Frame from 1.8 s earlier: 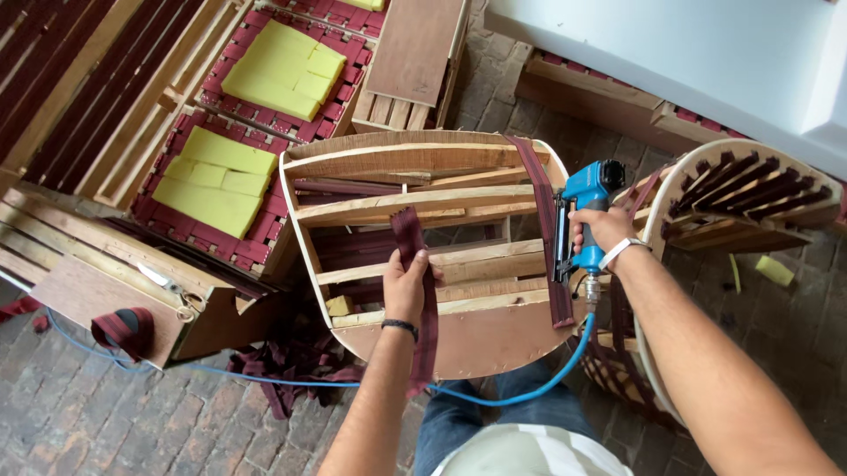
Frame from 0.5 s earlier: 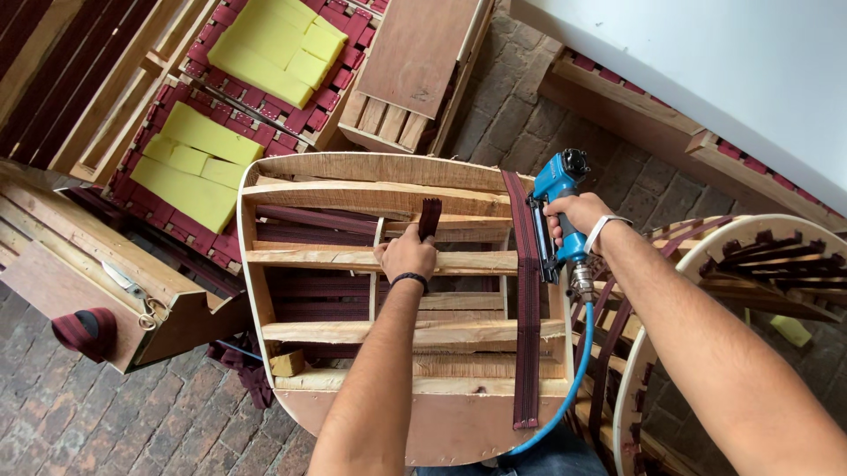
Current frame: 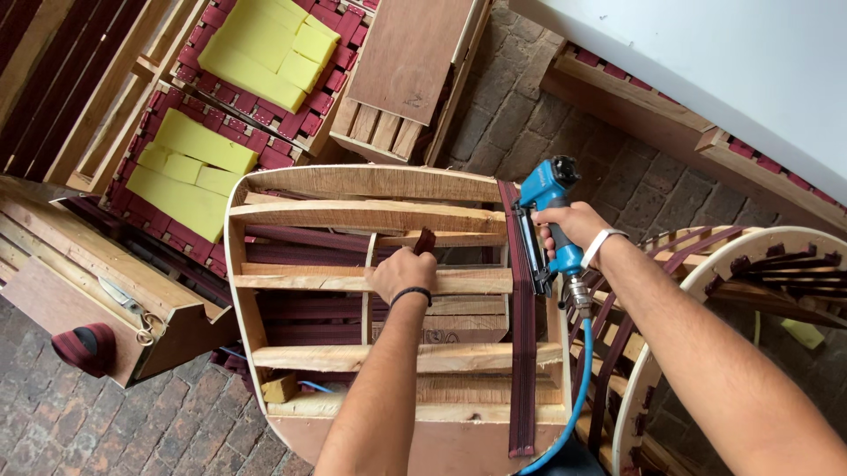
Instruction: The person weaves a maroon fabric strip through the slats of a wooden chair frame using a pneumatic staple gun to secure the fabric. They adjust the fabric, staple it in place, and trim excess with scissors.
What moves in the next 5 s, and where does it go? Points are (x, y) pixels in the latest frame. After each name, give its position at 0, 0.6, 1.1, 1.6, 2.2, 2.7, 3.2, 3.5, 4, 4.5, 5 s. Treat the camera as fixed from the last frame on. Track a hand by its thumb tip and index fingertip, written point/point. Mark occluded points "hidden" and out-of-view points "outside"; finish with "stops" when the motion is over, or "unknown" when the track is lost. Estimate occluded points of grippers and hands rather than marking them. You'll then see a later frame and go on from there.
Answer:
blue pneumatic staple gun: (545, 212) (559, 219) (558, 286) (399, 341) (157, 462) (124, 379) (108, 360) (76, 408) outside outside (50, 219)
maroon webbing strip: (423, 243) (412, 249) (393, 238) (163, 424) outside outside outside outside outside outside (8, 425)
curved slatted wooden chair frame: (397, 315) (387, 321) (377, 222) stops
left hand: (419, 259)/(418, 268) (407, 260)/(407, 274) (394, 247)/(395, 242) (173, 417)/(166, 414) outside outside outside outside outside outside (10, 433)/(27, 428)
right hand: (534, 217)/(541, 226) (545, 222)/(550, 227) (557, 279)/(544, 275) (405, 329)/(394, 315) (162, 450)/(161, 431) (135, 365)/(134, 364) (120, 346)/(127, 344) (99, 388)/(98, 386) outside outside (50, 200)/(52, 199)

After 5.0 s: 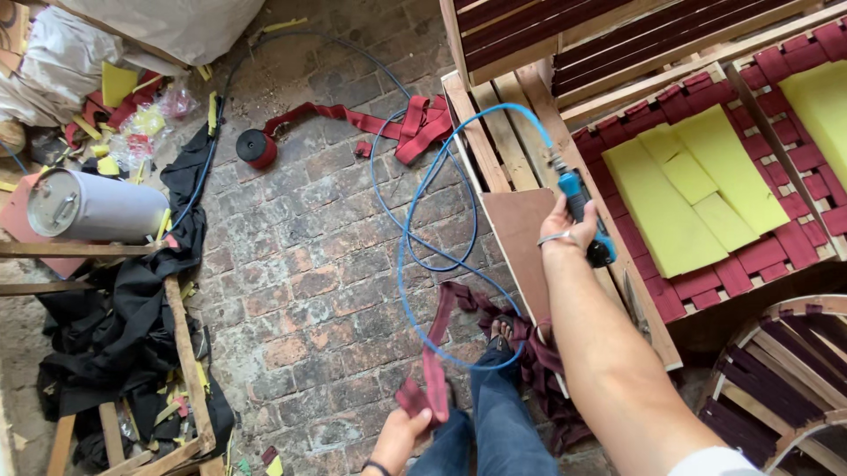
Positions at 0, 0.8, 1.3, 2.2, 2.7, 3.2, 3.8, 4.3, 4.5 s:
blue pneumatic staple gun: (585, 218) (560, 210) stops
maroon webbing strip: (420, 394) (412, 421) outside outside outside outside outside outside outside
curved slatted wooden chair frame: (781, 390) (781, 390) (781, 390) (781, 390) (781, 390) (781, 390) outside outside outside
left hand: (428, 411)/(439, 414) (414, 440)/(423, 429) outside/(413, 474) outside outside outside outside outside outside
right hand: (599, 200)/(587, 192) (540, 257)/(529, 253) outside outside outside outside outside outside outside

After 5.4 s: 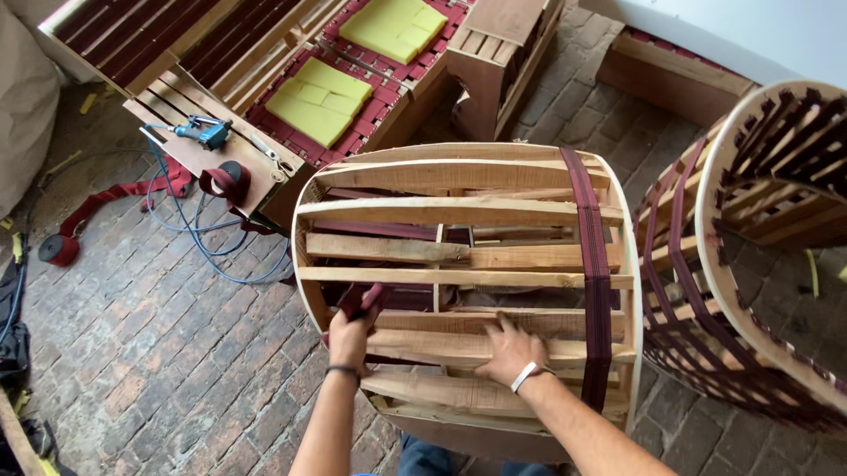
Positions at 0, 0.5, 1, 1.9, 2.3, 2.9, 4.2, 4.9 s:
maroon webbing strip: (360, 304) (365, 312) (342, 363) (344, 430) (358, 406) (319, 381) (264, 404) (241, 352)
curved slatted wooden chair frame: (466, 294) (460, 312) (432, 337) (433, 360) (457, 320) (442, 269) (411, 344) (395, 338)
left hand: (370, 311)/(370, 300) (361, 295)/(367, 290) (337, 349)/(341, 353) (346, 416)/(343, 425) (350, 382)/(357, 392) (323, 379)/(329, 370) (267, 405)/(271, 406) (242, 343)/(249, 341)
right hand: (475, 377)/(490, 324) (470, 461)/(471, 401) outside/(447, 471) (441, 322)/(447, 326) (466, 319)/(471, 316) (421, 356)/(432, 324) (366, 366)/(388, 338) outside

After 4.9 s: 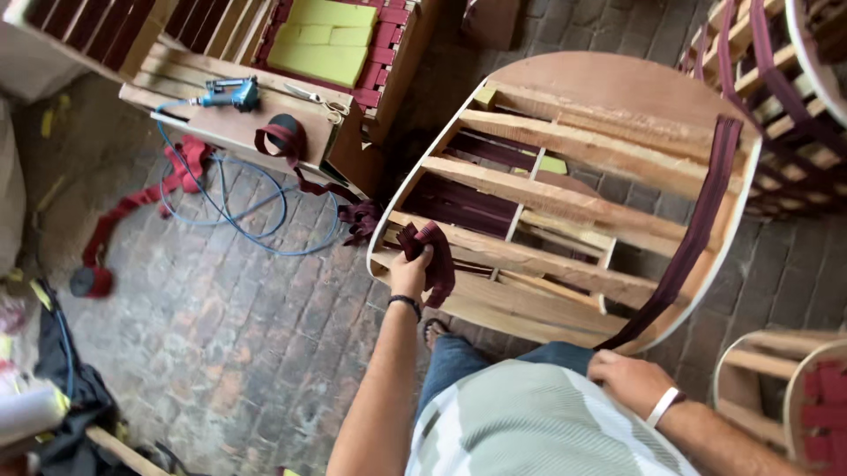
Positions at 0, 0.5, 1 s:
right hand: (595, 381)/(584, 374) (522, 391)/(519, 377) (572, 428)/(576, 418)

